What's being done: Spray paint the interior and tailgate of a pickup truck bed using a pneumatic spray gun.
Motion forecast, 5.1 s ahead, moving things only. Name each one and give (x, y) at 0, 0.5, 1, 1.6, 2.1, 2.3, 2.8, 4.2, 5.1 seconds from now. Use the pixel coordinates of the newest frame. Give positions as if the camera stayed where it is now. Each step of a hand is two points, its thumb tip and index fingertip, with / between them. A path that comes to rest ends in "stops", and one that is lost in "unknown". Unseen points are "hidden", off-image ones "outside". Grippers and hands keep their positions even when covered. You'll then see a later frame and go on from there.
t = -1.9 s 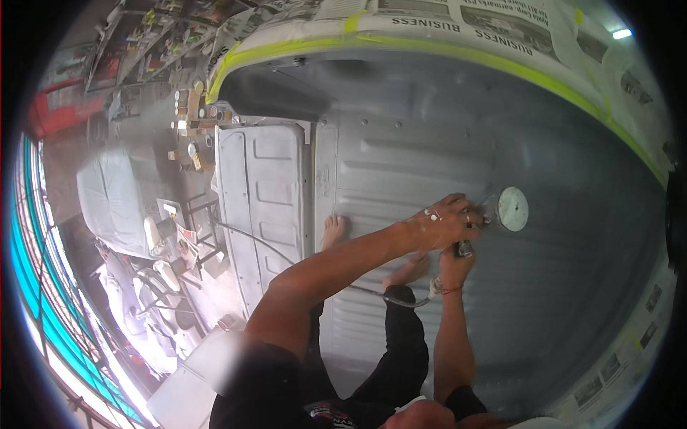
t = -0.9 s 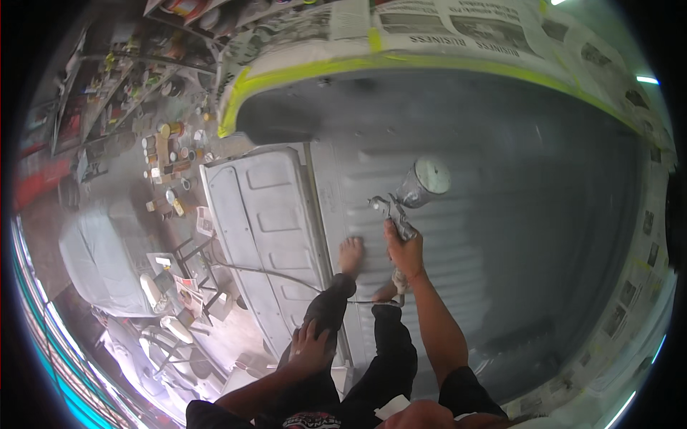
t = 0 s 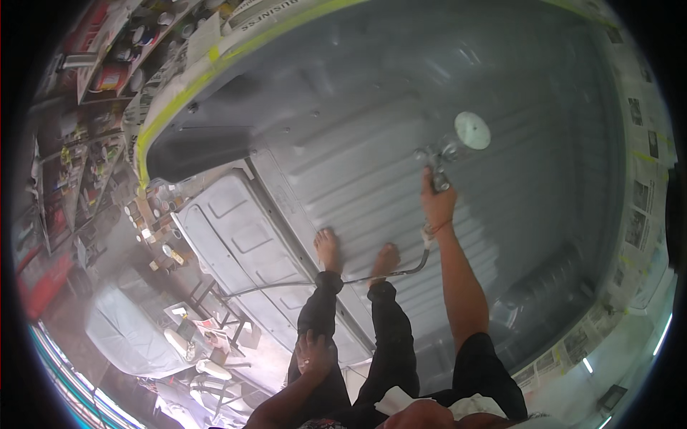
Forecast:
metal spray gun with paint cup: (441, 160) (331, 206) (455, 163) (414, 187) (336, 216) (392, 205) (484, 204) (411, 230) (391, 256)
dark air hose: (360, 279) (295, 291) (351, 288) (300, 296) (286, 307) (312, 308) (343, 281) (306, 293) (296, 314)
left hand: (332, 348)/(322, 337) (335, 343)/(324, 333) (329, 340)/(320, 330) (319, 335)/(311, 324) (319, 350)/(308, 336) (301, 355)/(288, 343) (291, 352)/(280, 341) (253, 325)/(251, 310) (229, 330)/(229, 319)
right hand: (426, 171)/(430, 180) (327, 220)/(336, 224) (432, 169)/(433, 178) (397, 199)/(403, 203) (328, 235)/(334, 236) (380, 218)/(384, 220) (466, 202)/(461, 206) (396, 236)/(401, 243) (370, 259)/(369, 263)

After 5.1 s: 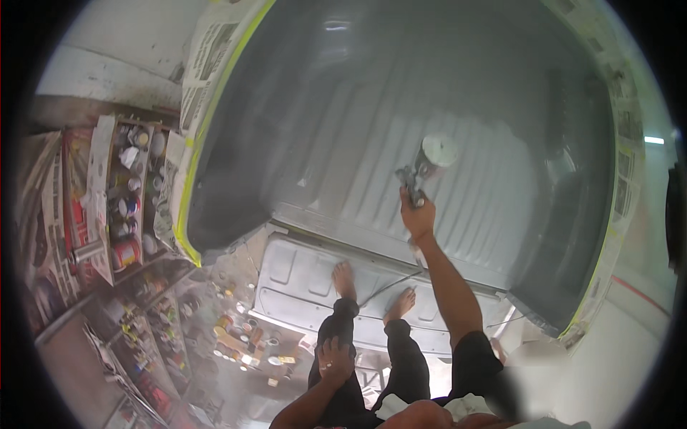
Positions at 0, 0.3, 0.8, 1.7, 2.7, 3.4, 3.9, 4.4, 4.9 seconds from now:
metal spray gun with paint cup: (414, 179) (426, 159) (391, 251) (402, 213) (441, 185) (397, 279) (436, 191) (423, 240) (411, 273)
dark air hose: (389, 286) (392, 276) (380, 307) (383, 331) (396, 287) (381, 356) (398, 300) (386, 333) (391, 352)
right hand: (401, 193)/(407, 200) (412, 169)/(418, 178) (383, 261)/(390, 267) (389, 225)/(396, 234) (427, 191)/(427, 201) (387, 288)/(398, 288) (423, 200)/(426, 211) (412, 248)/(416, 255) (398, 283)/(404, 287)

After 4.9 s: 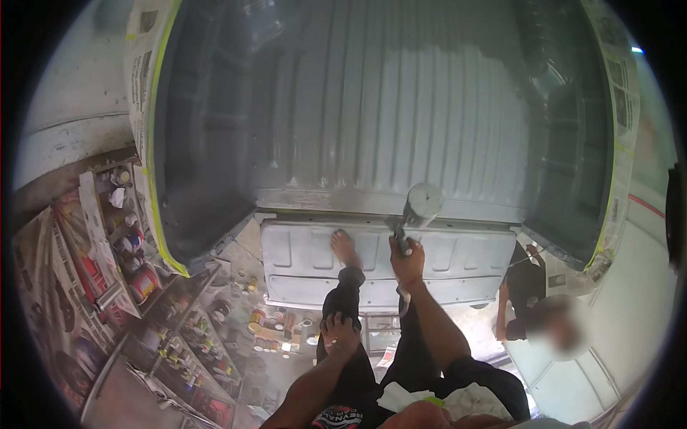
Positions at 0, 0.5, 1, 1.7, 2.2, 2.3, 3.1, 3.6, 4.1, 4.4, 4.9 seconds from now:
metal spray gun with paint cup: (401, 228) (422, 125) (406, 230) (435, 128) (416, 197) (412, 225) (456, 116) (425, 212) (436, 223) (461, 141) (442, 217)
dark air hose: (397, 317) (393, 250) (402, 317) (410, 252) (408, 300) (410, 311) (424, 249) (414, 304) (418, 306) (428, 264) (423, 303)
right hand: (389, 242)/(398, 245) (409, 137)/(413, 150) (396, 243)/(404, 246) (423, 138)/(428, 151) (408, 211)/(416, 216) (402, 238)/(411, 243) (442, 125)/(447, 139) (417, 225)/(423, 233) (427, 232)/(430, 239) (451, 148)/(454, 160) (434, 230)/(437, 230)

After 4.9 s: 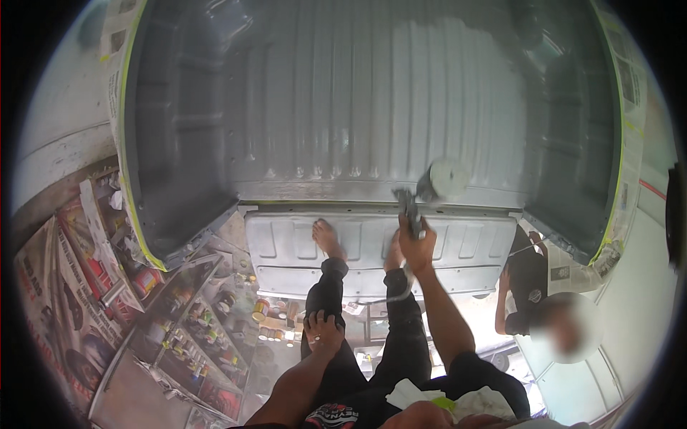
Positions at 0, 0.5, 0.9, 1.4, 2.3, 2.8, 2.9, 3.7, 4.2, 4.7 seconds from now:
metal spray gun with paint cup: (413, 205) (391, 253) (382, 248) (411, 230) (425, 149) (419, 220) (425, 193) (431, 187) (435, 201) (458, 82)
dark air hose: (391, 300) (376, 315) (376, 309) (401, 315) (404, 278) (398, 305) (396, 293) (402, 290) (405, 294) (413, 231)
right hand: (401, 219)/(409, 219) (381, 262)/(386, 267) (372, 257)/(376, 259) (402, 241)/(407, 243) (415, 160)/(420, 167) (408, 232)/(413, 239) (416, 204)/(421, 213) (420, 198)/(426, 206) (425, 210)/(428, 220) (443, 92)/(447, 106)

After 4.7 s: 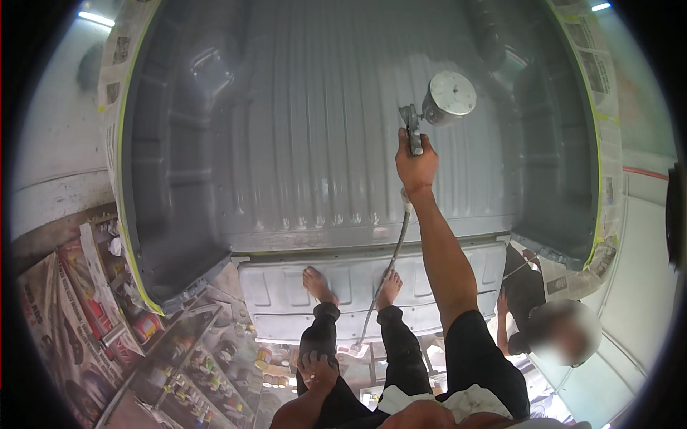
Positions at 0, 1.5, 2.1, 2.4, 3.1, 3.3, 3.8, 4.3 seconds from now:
metal spray gun with paint cup: (415, 121) (429, 144) (425, 282) (431, 214) (445, 156) (443, 222) (440, 269) (465, 140)
dark air hose: (388, 270) (396, 276) (392, 355) (397, 312) (403, 282) (399, 320) (398, 345) (409, 269)
right hand: (402, 134)/(409, 146) (416, 154)/(420, 165) (414, 289)/(416, 297) (419, 224)/(423, 234) (431, 164)/(433, 175) (429, 232)/(430, 242) (430, 274)/(430, 282) (448, 150)/(446, 160)

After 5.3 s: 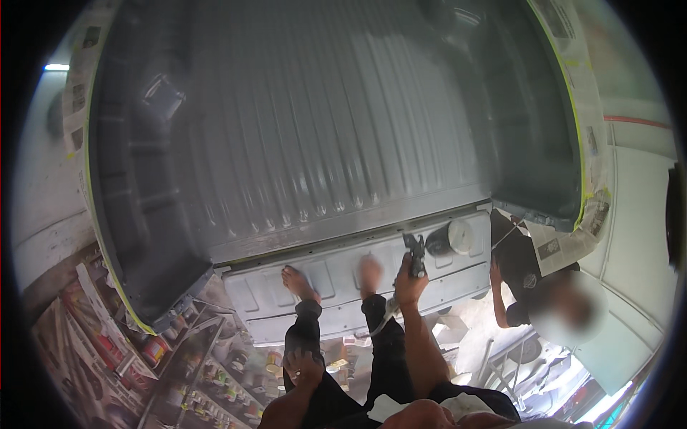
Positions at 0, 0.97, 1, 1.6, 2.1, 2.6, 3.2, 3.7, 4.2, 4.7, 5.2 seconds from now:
metal spray gun with paint cup: (420, 248) (436, 167) (435, 180) (434, 210) (444, 263) (372, 293) (445, 243) (441, 96) (448, 122) (464, 226) (427, 70)
dark air hose: (375, 332) (383, 283) (384, 294) (385, 310) (387, 342) (373, 350) (408, 328) (419, 226) (443, 254) (445, 286) (425, 224)
left hand: (315, 359)/(308, 354) (318, 361)/(311, 355) (318, 361)/(311, 355) (319, 360)/(312, 354) (334, 364)/(329, 357) (323, 362)/(319, 355) (343, 360)/(336, 356) (408, 292)/(401, 267) (386, 299)/(393, 296) (409, 283)/(408, 279) (405, 268)/(401, 264)
right hand: (410, 254)/(405, 265) (421, 170)/(416, 181) (422, 187)/(417, 196) (421, 220)/(415, 232) (432, 272)/(428, 278) (362, 307)/(362, 310) (431, 253)/(432, 257) (427, 105)/(427, 120) (438, 135)/(445, 131) (458, 238)/(465, 228) (415, 83)/(424, 82)

